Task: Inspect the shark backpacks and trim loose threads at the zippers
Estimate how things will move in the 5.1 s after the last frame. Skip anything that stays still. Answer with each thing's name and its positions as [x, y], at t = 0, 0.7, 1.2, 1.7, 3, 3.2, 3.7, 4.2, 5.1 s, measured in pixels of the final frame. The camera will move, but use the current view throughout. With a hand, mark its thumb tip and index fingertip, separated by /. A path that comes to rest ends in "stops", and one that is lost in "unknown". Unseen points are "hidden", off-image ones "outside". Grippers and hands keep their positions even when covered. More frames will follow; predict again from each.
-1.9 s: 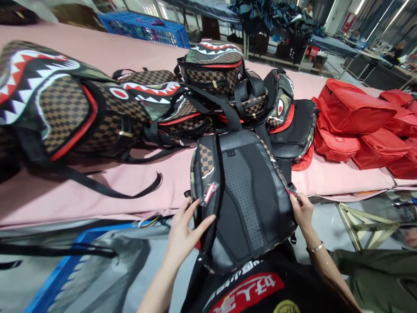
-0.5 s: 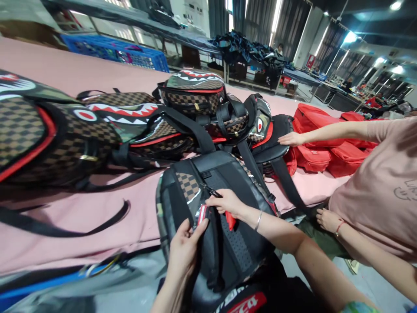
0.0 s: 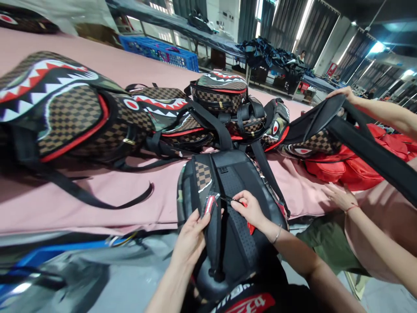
red-handled thread snips: [238, 205] [236, 204] [235, 199] [231, 192] [215, 182] [215, 181] [212, 179] [204, 185] [214, 179]
left hand: [214, 215]/[213, 205] [218, 213]/[215, 203] [217, 215]/[215, 205] [211, 217]/[211, 208] [190, 226]/[190, 207] [190, 225]/[191, 208] [188, 224]/[189, 205] [187, 222]/[190, 204] [185, 223]/[189, 207]
right hand: [232, 204]/[235, 203] [229, 205]/[232, 204] [227, 200]/[229, 201] [221, 197]/[223, 197] [209, 195]/[208, 191] [208, 194]/[208, 191] [206, 195]/[206, 190] [197, 202]/[197, 197] [209, 186]/[207, 181]

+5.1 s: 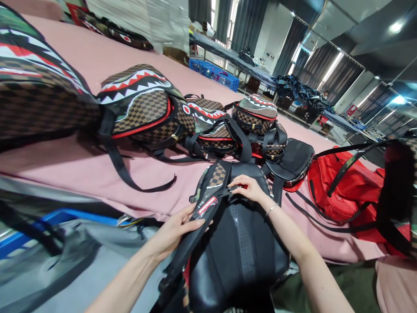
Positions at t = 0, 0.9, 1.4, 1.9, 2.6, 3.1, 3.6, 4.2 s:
red-handled thread snips: [236, 188] [230, 190] [228, 190] [219, 201] [242, 211] [241, 216] [245, 214] [248, 213]
left hand: [207, 221]/[211, 208] [207, 221]/[212, 205] [210, 221]/[214, 206] [213, 221]/[217, 207] [229, 220]/[229, 206] [234, 219]/[233, 203] stops
right hand: [231, 193]/[230, 188] [225, 195]/[225, 192] [225, 197]/[223, 194] [218, 205]/[216, 204] [238, 215]/[238, 208] [239, 220]/[239, 214] [244, 219]/[243, 214] [245, 217]/[244, 212]

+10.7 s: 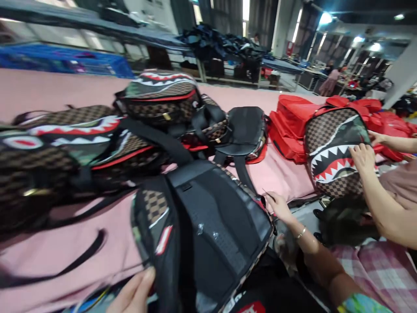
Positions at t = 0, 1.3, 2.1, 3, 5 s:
checkered shark backpack with black back: [203, 235] [201, 240] [203, 239] [203, 239] [213, 193]
red-handled thread snips: [266, 200] [173, 246] [170, 243] [177, 245] [212, 231]
left hand: [158, 263]/[161, 269] [150, 257]/[154, 260] [150, 257]/[151, 259] [161, 268]/[161, 265] unknown
right hand: [267, 194]/[262, 194] [169, 253]/[175, 242] [167, 248]/[173, 241] [174, 252]/[178, 244] [201, 249]/[211, 226]

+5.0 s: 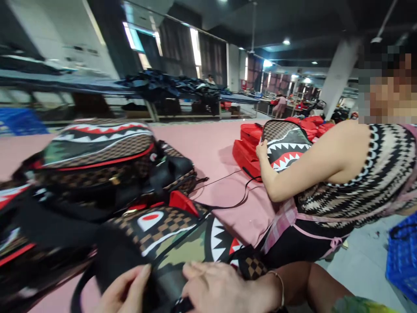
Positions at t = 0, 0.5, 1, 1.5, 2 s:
checkered shark backpack with black back: [179, 252] [178, 278] [180, 308] [180, 282] [178, 275]
red-handled thread snips: [182, 304] [189, 275] [198, 242] [178, 242] [136, 216]
right hand: outside/[181, 296] [183, 293]/[191, 269] [172, 228]/[177, 227] [154, 220]/[161, 226] [138, 220]/[145, 209]

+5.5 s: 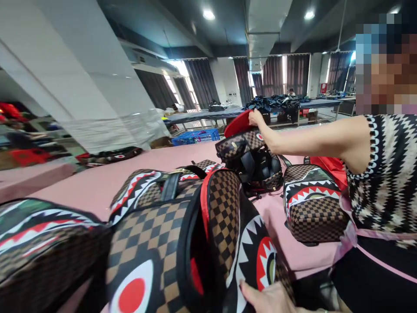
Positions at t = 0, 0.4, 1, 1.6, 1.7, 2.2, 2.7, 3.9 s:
checkered shark backpack with black back: [195, 248] [230, 260] [249, 256] [249, 258] [248, 257] [248, 253] stops
red-handled thread snips: hidden [295, 281] [304, 275] [315, 278] [310, 272] [284, 278] [276, 278] [276, 260]
right hand: outside/[236, 288] [286, 263]/[280, 257] [296, 268]/[289, 267] [308, 276]/[302, 279] [304, 276]/[300, 269] [270, 285]/[271, 278] [270, 287]/[268, 276] [274, 271]/[273, 264]

